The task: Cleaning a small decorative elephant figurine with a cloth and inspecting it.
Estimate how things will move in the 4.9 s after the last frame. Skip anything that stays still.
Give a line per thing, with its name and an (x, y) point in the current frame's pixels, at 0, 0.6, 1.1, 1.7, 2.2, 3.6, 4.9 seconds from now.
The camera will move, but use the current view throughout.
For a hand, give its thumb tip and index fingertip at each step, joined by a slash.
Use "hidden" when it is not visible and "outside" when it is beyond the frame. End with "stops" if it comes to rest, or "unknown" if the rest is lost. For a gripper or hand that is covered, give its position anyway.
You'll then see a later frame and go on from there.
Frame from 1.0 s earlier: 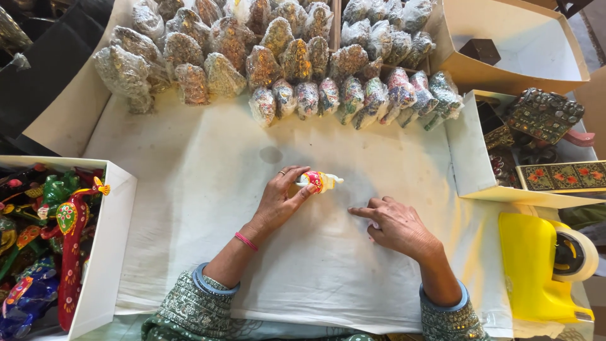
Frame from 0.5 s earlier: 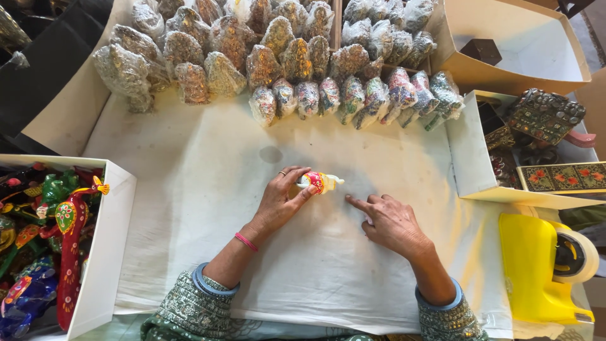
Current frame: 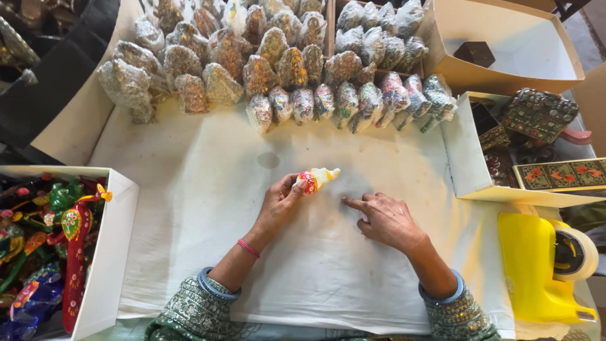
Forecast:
small pink cloth: (365, 218) (357, 189) (345, 197) (356, 180) (353, 169) (344, 190) (337, 186)
left hand: (305, 184)/(309, 178) (312, 176)/(317, 173) (310, 176)/(318, 177) (330, 195)/(317, 180) (325, 195)/(315, 181) (322, 190)/(307, 173) (324, 208)/(306, 152)
right hand: (365, 219)/(345, 198) (352, 198)/(340, 182) (332, 184)/(331, 168) (347, 175)/(349, 161) (352, 178)/(342, 167) (342, 183)/(333, 173) (328, 186)/(324, 178)

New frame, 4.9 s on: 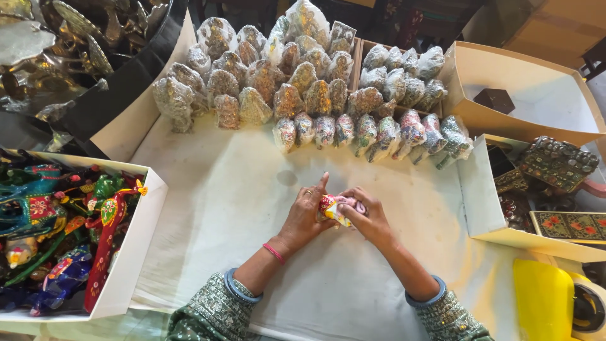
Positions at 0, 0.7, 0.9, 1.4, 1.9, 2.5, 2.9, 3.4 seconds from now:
small painted white elephant figurine: (332, 207) (324, 195) (322, 197) (330, 205) (324, 198) (322, 191) (334, 202) (351, 198)
small pink cloth: (352, 206) (344, 209) (352, 210) (357, 211) (344, 216) (349, 227) (398, 220) (408, 220)
left hand: (338, 227)/(325, 172) (328, 206)/(329, 175) (324, 204)/(327, 176) (333, 214)/(337, 182) (327, 207)/(328, 176) (322, 199)/(325, 173) (336, 211)/(339, 191) (344, 206)/(346, 184)
right hand: (343, 205)/(340, 197) (337, 207)/(339, 194) (342, 210)/(349, 199) (342, 204)/(346, 198) (336, 218)/(332, 210) (336, 221)/(338, 216) (387, 215)/(390, 209) (399, 220)/(402, 210)

